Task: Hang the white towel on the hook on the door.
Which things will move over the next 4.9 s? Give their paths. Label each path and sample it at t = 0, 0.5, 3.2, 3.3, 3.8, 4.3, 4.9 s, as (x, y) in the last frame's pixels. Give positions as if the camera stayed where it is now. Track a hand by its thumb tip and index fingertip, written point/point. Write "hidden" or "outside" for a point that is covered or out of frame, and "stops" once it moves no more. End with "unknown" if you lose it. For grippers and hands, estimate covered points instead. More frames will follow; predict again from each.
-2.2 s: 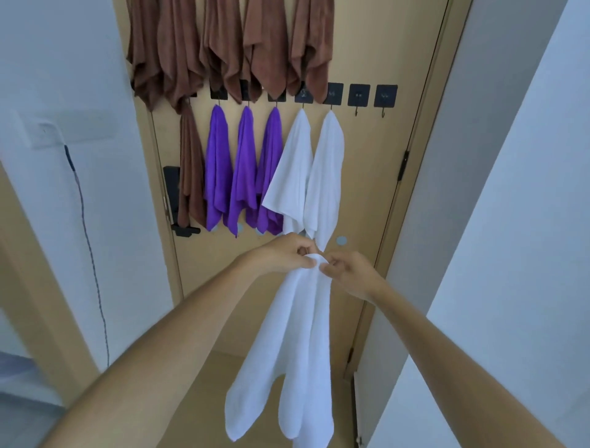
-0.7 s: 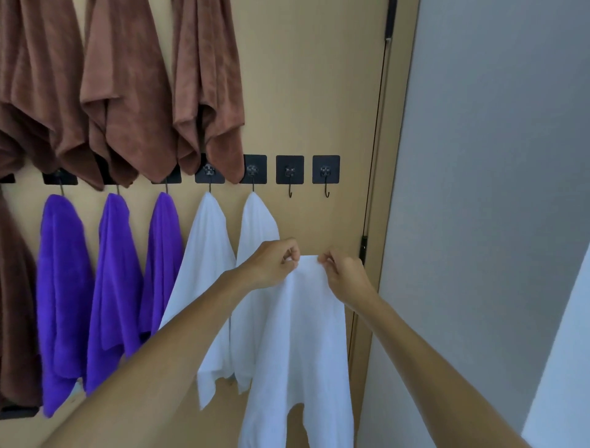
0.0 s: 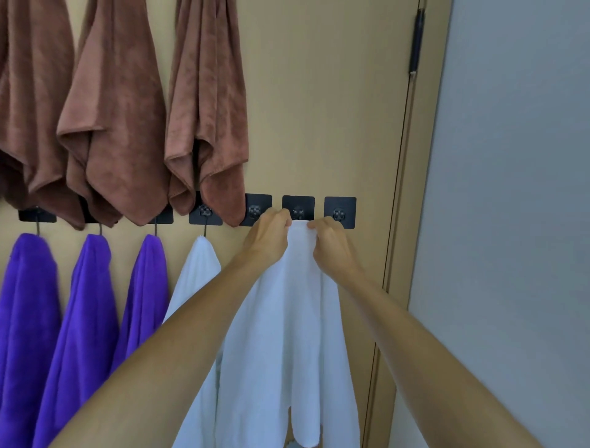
white towel: (295, 333) (288, 354) (288, 348) (288, 348) (288, 348) hidden hidden
left hand: (275, 227)/(285, 224) (295, 254)/(296, 266) outside outside outside unknown
right hand: (329, 241)/(312, 223) (301, 266)/(295, 265) outside outside outside unknown

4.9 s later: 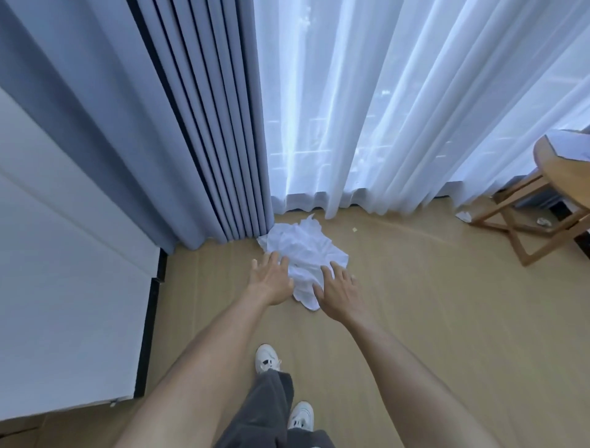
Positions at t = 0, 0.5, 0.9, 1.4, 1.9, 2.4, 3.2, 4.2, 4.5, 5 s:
white towel: (300, 245) (300, 245) (300, 245) (300, 245) (290, 243) (289, 224) (193, 189) outside outside outside
left hand: (288, 275)/(284, 259) (292, 238)/(288, 228) (298, 246)/(296, 235) (290, 253)/(288, 247) (283, 242)/(283, 237) (284, 193)/(284, 192) (84, 86)/(89, 82) unknown
right hand: (316, 282)/(324, 265) (315, 245)/(321, 236) (313, 248)/(317, 241) (309, 254)/(311, 246) (315, 258)/(311, 253) (303, 207)/(300, 194) (197, 146)/(202, 149) outside outside unknown

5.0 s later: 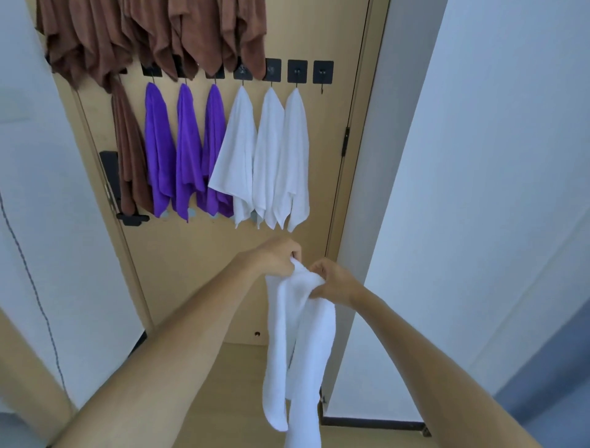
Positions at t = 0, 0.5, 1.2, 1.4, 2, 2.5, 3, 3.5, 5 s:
white towel: (300, 346) (297, 315) (311, 326) (313, 323) (323, 328) (330, 327) (314, 278) (284, 210) (315, 154)
left hand: (283, 263)/(296, 266) (261, 256)/(266, 256) (293, 250)/(299, 250) (309, 260)/(310, 256) (307, 241)/(312, 240) (318, 245)/(328, 249) (298, 205)/(305, 208) (299, 160)/(300, 158) (315, 89)/(317, 90)
right hand: (307, 296)/(312, 280) (328, 282)/(334, 281) (333, 270)/(341, 258) (323, 257)/(330, 250) (325, 243)/(333, 249) (334, 243)/(342, 250) (320, 210)/(317, 210) (318, 161)/(314, 161) (334, 97)/(330, 91)

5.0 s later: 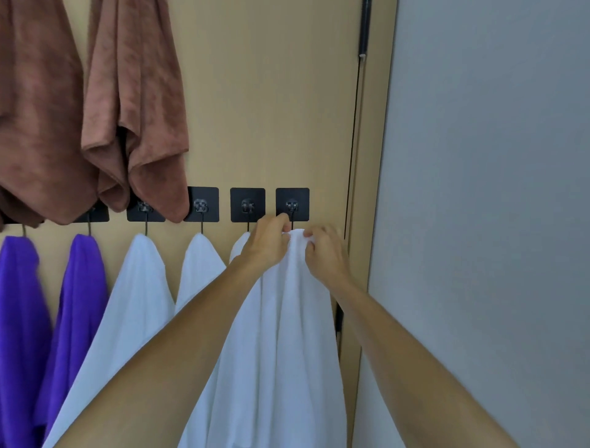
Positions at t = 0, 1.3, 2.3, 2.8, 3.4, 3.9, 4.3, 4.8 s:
white towel: (290, 346) (294, 329) (302, 367) stops
left hand: (281, 232)/(285, 233) outside/(269, 412) outside unknown
right hand: (315, 242)/(307, 230) (292, 447)/(294, 414) outside unknown

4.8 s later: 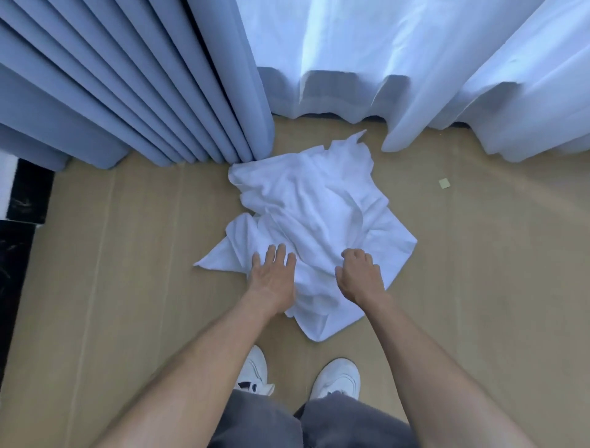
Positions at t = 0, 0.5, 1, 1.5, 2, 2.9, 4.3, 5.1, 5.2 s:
white towel: (304, 211) (290, 205) hidden hidden hidden hidden hidden hidden hidden
left hand: (285, 277)/(289, 248) (276, 306)/(277, 272) unknown
right hand: (341, 265)/(346, 255) (342, 255)/(328, 246) unknown

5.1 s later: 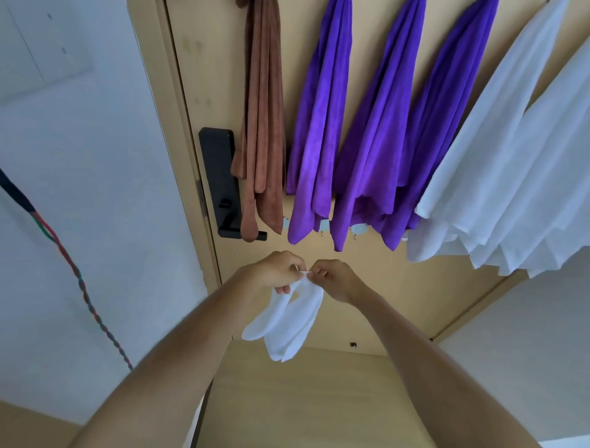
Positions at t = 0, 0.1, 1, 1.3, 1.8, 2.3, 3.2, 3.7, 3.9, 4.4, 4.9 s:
white towel: (290, 319) (290, 316) (283, 304) (282, 299) (282, 284) (282, 284) (279, 281) (277, 278) (275, 285) stops
left hand: (301, 271)/(302, 279) (291, 264)/(296, 273) (277, 260)/(279, 266) (272, 255)/(274, 259) (274, 234)/(275, 234) (277, 232)/(272, 236) (275, 279)/(273, 265) (278, 308)/(273, 288) (272, 341)/(268, 316) (292, 330)/(295, 303) outside/(477, 412)
right hand: (308, 274)/(311, 281) (304, 266)/(310, 274) (306, 265)/(304, 263) (300, 264)/(295, 264) (295, 238)/(293, 236) (288, 244)/(284, 235) (282, 281)/(281, 275) (277, 308)/(279, 293) (287, 330)/(287, 309) (307, 351)/(315, 345) outside

